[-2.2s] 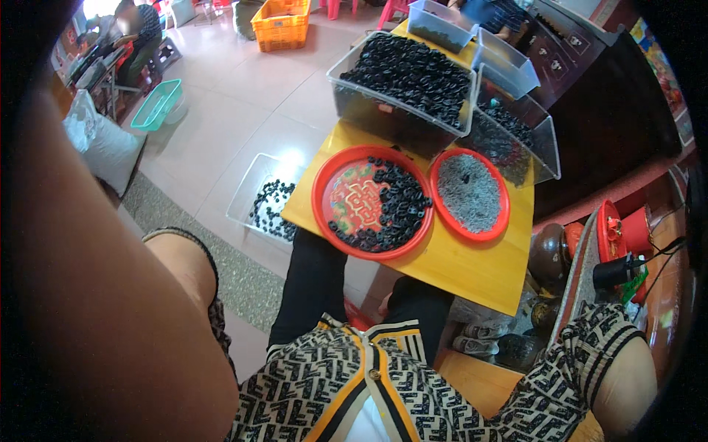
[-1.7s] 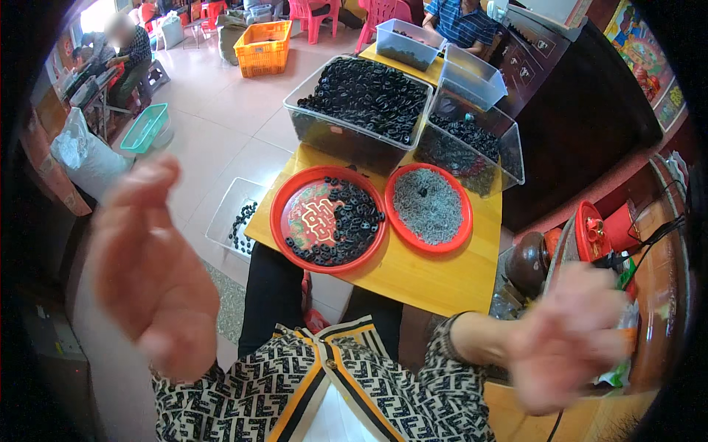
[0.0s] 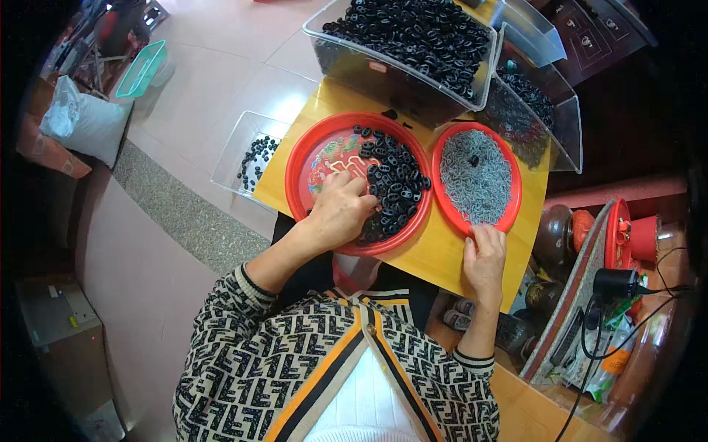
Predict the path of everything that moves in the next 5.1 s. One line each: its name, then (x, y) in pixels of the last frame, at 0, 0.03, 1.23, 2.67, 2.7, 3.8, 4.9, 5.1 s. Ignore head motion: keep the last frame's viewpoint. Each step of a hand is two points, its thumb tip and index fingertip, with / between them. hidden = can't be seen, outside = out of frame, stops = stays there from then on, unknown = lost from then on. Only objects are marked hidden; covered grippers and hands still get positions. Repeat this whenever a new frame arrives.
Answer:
left hand: (367, 209)/(373, 200) (367, 210)/(373, 202) (343, 214)/(341, 203) (316, 207)/(313, 201) (313, 207)/(311, 201) (347, 209)/(347, 204) (354, 223)/(357, 217) (349, 221)/(352, 213)
right hand: (473, 240)/(476, 229) (474, 241)/(476, 230) (468, 199)/(464, 192) (397, 179)/(395, 171) (399, 183)/(396, 176) (389, 221)/(391, 216) (381, 215)/(378, 206) (377, 221)/(373, 208)

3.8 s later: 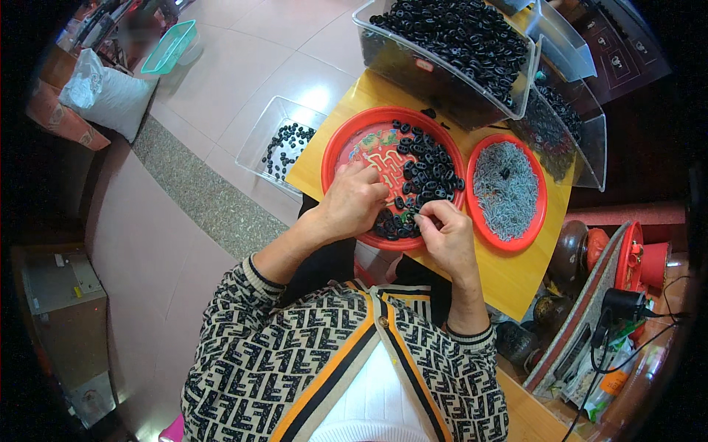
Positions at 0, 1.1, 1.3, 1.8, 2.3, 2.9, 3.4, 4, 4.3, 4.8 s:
small black plastic insert: hidden (408, 213) (406, 214) (399, 211) (398, 221) (423, 225) (435, 220) (415, 216) stops
left hand: (381, 203)/(382, 198) (388, 217)/(392, 211) (385, 215)/(388, 207) (388, 218)/(391, 200) (390, 225)/(395, 214) (399, 218)/(402, 195) (395, 204)/(398, 193) (394, 218)/(398, 205) (391, 223)/(393, 207) (391, 226)/(399, 211)
right hand: (422, 219)/(424, 215) (416, 212)/(414, 203) (413, 217)/(410, 204) (403, 220)/(401, 205) (404, 228)/(404, 218) (425, 230)/(425, 221) (436, 225)/(436, 218) (417, 221)/(419, 216) (413, 220)/(415, 215) (412, 222)/(412, 217)

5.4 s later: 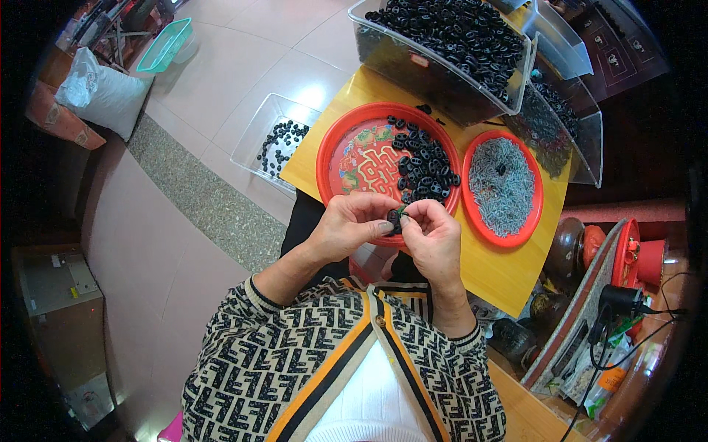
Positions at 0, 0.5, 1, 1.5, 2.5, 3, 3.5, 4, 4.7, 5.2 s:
left hand: (390, 225)/(400, 204) (389, 227)/(399, 209) (388, 226)/(398, 209) (393, 235)/(401, 220) (348, 203)/(350, 184) (340, 206)/(343, 193) (349, 210)/(352, 198) (345, 206)/(348, 194) (349, 204)/(356, 204) (355, 206)/(353, 203)
right hand: (404, 216)/(405, 213) (402, 217)/(403, 214) (403, 216)/(402, 211) (403, 228)/(400, 219) (578, 122)/(569, 121) (480, 219)/(479, 212) (461, 223)/(461, 217) (411, 200)/(411, 196) (416, 201)/(413, 196) (408, 217)/(406, 208)

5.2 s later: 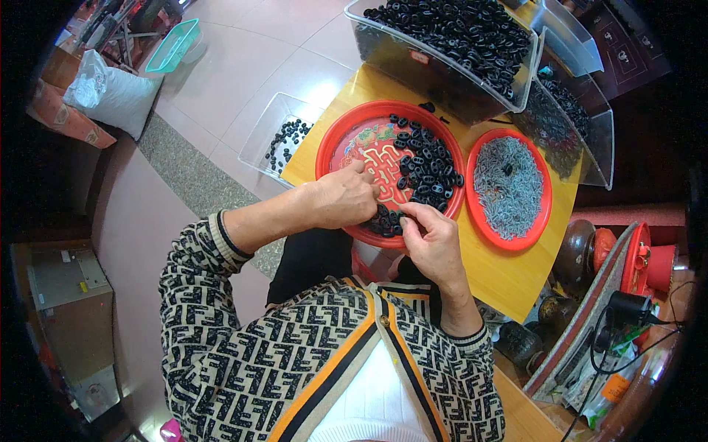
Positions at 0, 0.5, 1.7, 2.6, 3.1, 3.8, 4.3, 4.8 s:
small black plastic insert: hidden (409, 216) (392, 209) (392, 210) (406, 204) (432, 212) stops
left hand: (355, 206)/(354, 203) (361, 208)/(360, 201) (374, 202)/(380, 203) (384, 209)/(385, 213) (366, 187)/(372, 179) (351, 411)/(389, 434) (372, 212)/(373, 201) (388, 219)/(398, 208)
right hand: (408, 218)/(406, 208) (407, 219)/(407, 211) (394, 213)/(394, 204) (394, 214)/(394, 209) (411, 204)/(412, 200) (437, 214)/(439, 210) (434, 218)/(435, 212) (431, 219)/(432, 215)

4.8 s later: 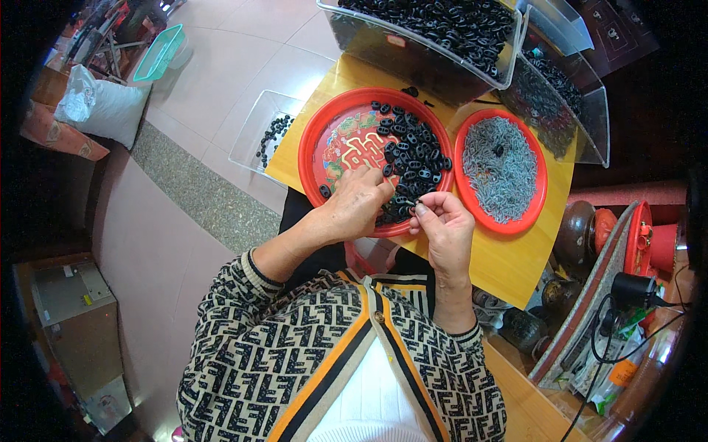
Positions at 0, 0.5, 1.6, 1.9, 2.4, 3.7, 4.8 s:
small black plastic insert: (417, 202) (404, 197) (383, 196) (385, 198) (386, 200) (380, 209) hidden
left hand: (376, 209)/(386, 196) (373, 202)/(371, 188) (363, 201)/(364, 184) (358, 201)/(361, 182) (364, 206)/(370, 188) (370, 216)/(375, 200) (314, 183)/(311, 166)
right hand: (419, 206)/(421, 201) (406, 200)/(408, 195) (385, 199)/(386, 194) (386, 200)/(387, 197) (386, 204)/(388, 201) (384, 209)/(380, 200) (464, 145)/(461, 144)

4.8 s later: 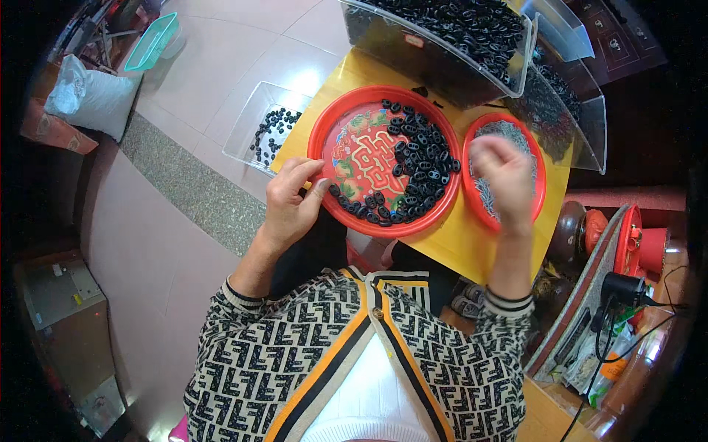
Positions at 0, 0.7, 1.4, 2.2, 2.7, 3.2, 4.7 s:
left hand: (325, 181)/(323, 163) (321, 184)/(320, 168) (321, 156)/(322, 150) (336, 164)/(330, 152) (328, 156)/(325, 146) (335, 153)/(332, 144) (364, 184)/(368, 183)
right hand: (477, 150)/(473, 149) (410, 207)/(407, 198) (412, 202)/(410, 196) (416, 198)/(411, 190) (414, 207)/(411, 199) (408, 189)/(407, 184) (386, 193)/(386, 184)

